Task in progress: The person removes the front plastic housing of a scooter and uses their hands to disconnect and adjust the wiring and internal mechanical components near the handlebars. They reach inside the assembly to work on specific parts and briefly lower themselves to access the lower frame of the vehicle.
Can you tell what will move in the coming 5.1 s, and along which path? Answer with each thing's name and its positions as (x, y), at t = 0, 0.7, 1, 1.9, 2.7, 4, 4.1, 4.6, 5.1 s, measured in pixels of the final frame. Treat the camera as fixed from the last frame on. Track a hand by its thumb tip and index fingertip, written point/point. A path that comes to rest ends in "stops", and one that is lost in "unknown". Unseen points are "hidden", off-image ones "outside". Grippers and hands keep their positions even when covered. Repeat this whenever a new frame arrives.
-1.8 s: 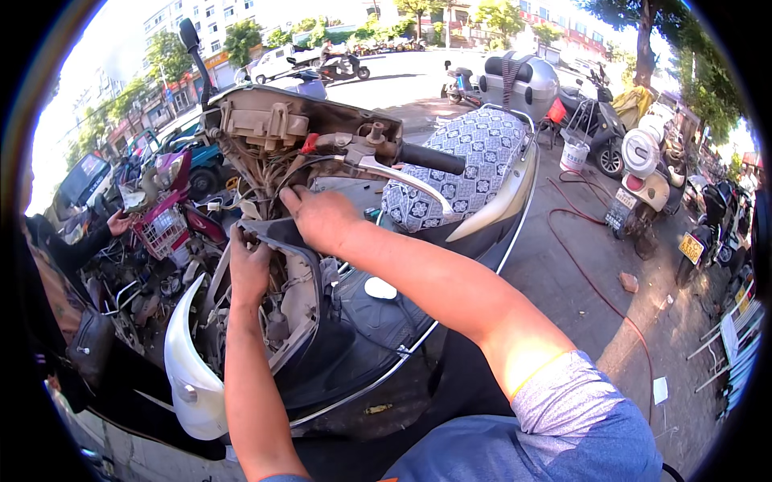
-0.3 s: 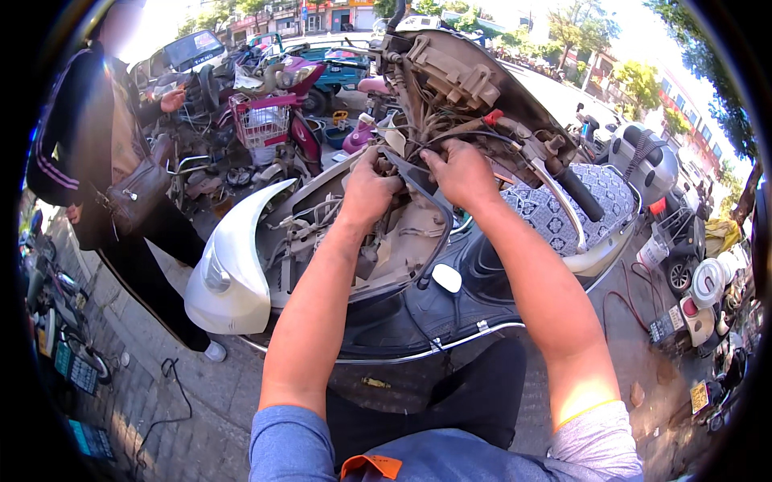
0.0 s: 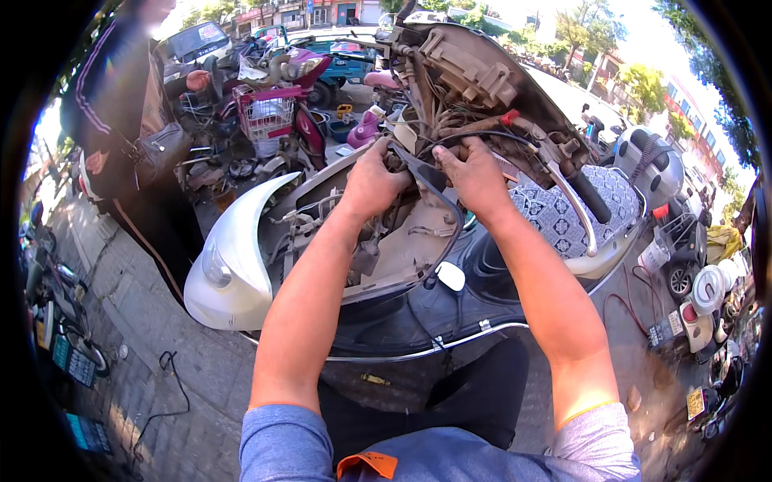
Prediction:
black tape-wrapped cable: (427, 147) (423, 149) (415, 143) (402, 133) (406, 138) (439, 156) (442, 156) (436, 156) (462, 151)
left hand: (412, 175)/(402, 151) (404, 178)/(388, 177) (389, 166)/(372, 159) (379, 138)/(365, 133) (400, 131)/(380, 123) (440, 188)/(419, 163) (443, 187)/(426, 165) (439, 201)/(430, 170) (467, 164)/(456, 148)
right hand: (437, 153)/(446, 158) (427, 192)/(434, 184) (430, 190)/(438, 188) (422, 190)/(426, 184) (421, 195)/(416, 192) (450, 165)/(449, 170) (446, 161)/(444, 167) (433, 162)/(424, 145) (437, 159)/(418, 151)

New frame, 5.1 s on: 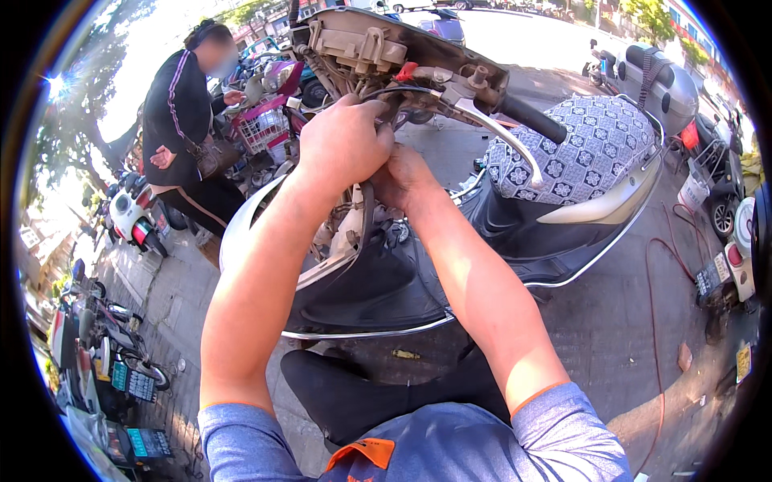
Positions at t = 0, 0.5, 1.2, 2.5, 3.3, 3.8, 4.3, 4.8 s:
scooter handlebar assembly: (386, 64) (386, 64) (386, 64) (386, 64) (386, 64) (386, 64) (411, 61) (415, 63)
black tape-wrapped cable: (388, 117) (379, 127) (376, 121) (367, 132) (359, 137) (355, 148) (352, 149) (354, 140)
left hand: (385, 129)/(377, 116) (378, 128)/(367, 126) (379, 132)/(368, 124) (354, 160)/(350, 136) (350, 169)/(353, 152) (350, 191)/(347, 163) (359, 194)/(347, 163) (297, 106)/(312, 110)
right hand: (369, 132)/(353, 129) (373, 140)/(366, 131) (385, 123)/(374, 124) (357, 139)/(356, 151) (355, 207)/(358, 168) (433, 220)/(415, 187) (531, 142)/(539, 103) (538, 145)/(530, 108)

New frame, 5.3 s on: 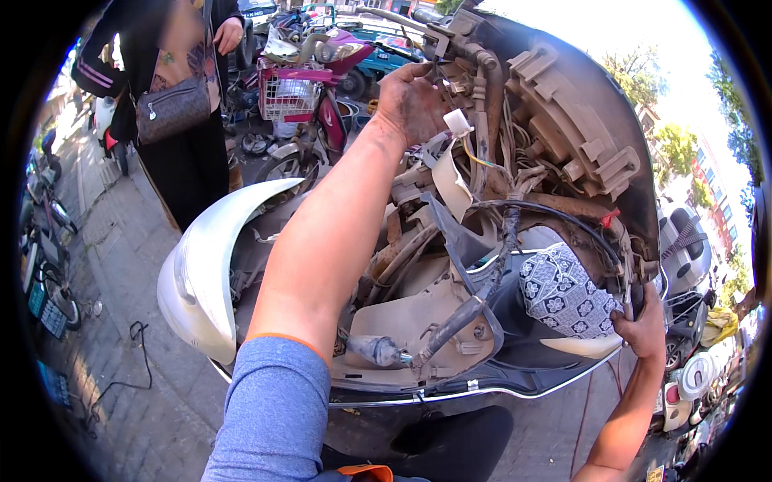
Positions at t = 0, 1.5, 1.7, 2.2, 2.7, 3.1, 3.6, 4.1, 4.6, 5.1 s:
scooter handlebar assembly: (555, 157) (537, 152) (529, 149) (527, 152) (523, 142) (526, 144) (529, 151) stops
black tape-wrapped cable: (504, 251) (504, 251) (504, 251) (504, 251) (504, 251) (504, 251) (462, 191) (459, 176) (424, 146) (436, 155)
left hand: (429, 58)/(464, 64) (417, 45)/(457, 54) (411, 43)/(456, 58) (426, 44)/(447, 49) (385, 65)/(400, 79) (401, 272)/(401, 249) (444, 207)/(447, 187) (467, 187)/(431, 186) (444, 166)/(409, 181) (440, 183)/(421, 175)
right hand: (617, 317)/(629, 288) (614, 313)/(619, 269) (614, 312)/(618, 273) (613, 312)/(619, 280) (608, 310)/(618, 277) (605, 309)/(614, 275) (600, 307)/(610, 275) (595, 309)/(605, 278) stops

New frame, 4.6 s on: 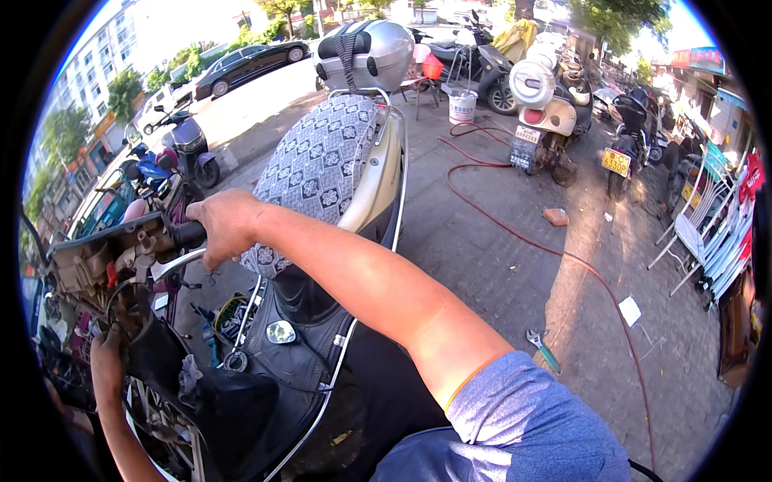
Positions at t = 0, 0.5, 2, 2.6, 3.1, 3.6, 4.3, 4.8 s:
scooter handlebar assembly: (109, 265) (109, 265) (122, 245) (116, 250) (123, 241) stops
black tape-wrapped cable: (104, 328) (106, 328) (125, 321) (123, 338) (132, 345) (125, 341) (122, 320) (121, 346)
left hand: (113, 324)/(119, 346) (116, 337)/(111, 346) (125, 328)/(129, 338) (121, 355)/(118, 351) (94, 365)/(103, 357) (119, 363)/(114, 344) (154, 345)/(159, 333) (111, 359)/(107, 357)
right hand: (216, 265)/(207, 234) (218, 265)/(208, 232) (225, 259)/(213, 207) (217, 263)/(207, 213) (217, 257)/(212, 202) (218, 262)/(213, 211) (213, 259)/(214, 210) (210, 262)/(208, 208)

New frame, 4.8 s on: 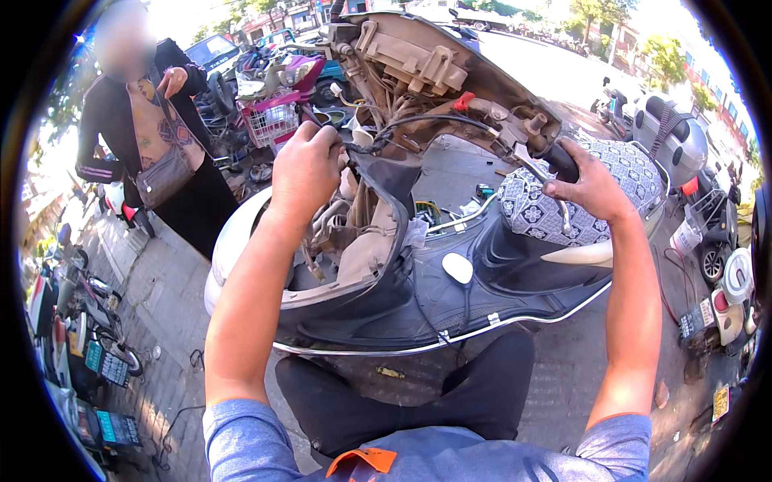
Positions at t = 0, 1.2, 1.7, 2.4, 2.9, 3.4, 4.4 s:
scooter handlebar assembly: (437, 84) (432, 75) (432, 76) (423, 74) stops
black tape-wrapped cable: (359, 148) (373, 138) (367, 136) (357, 139) (363, 150) (351, 173) (351, 173)
left hand: (339, 148)/(336, 142) (350, 152)/(352, 152) (357, 156)/(357, 150) (350, 159)/(349, 153) (375, 184)/(369, 176) (316, 170)/(319, 157) (271, 375)/(293, 385)
right hand: (541, 188)/(555, 146) (541, 188)/(564, 163) (536, 184)/(564, 163) (519, 187)/(541, 133) (522, 180)/(545, 130) (645, 162)/(611, 139) (448, 115)/(440, 113)

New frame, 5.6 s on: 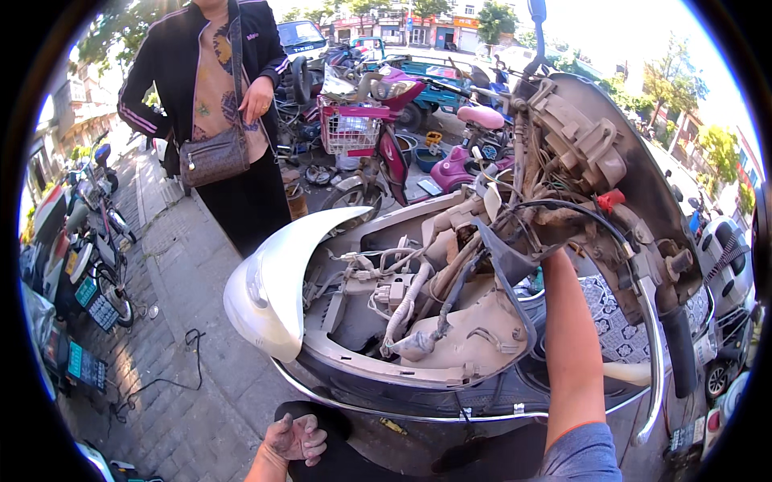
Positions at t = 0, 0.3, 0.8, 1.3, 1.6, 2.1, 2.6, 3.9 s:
left hand: (283, 415)/(305, 432) (297, 414)/(317, 432) (321, 421)/(335, 437) (302, 412)/(327, 427) (403, 217)/(406, 229) (431, 195)/(500, 207) (470, 83)/(520, 110) (445, 305)/(444, 282)
right hand: (539, 213)/(533, 208) (630, 320)/(625, 311) (637, 366)/(681, 302) (654, 359)/(672, 318) (652, 362)/(672, 309) (651, 368)/(675, 298) (654, 368)/(673, 296) (650, 352)/(670, 288)

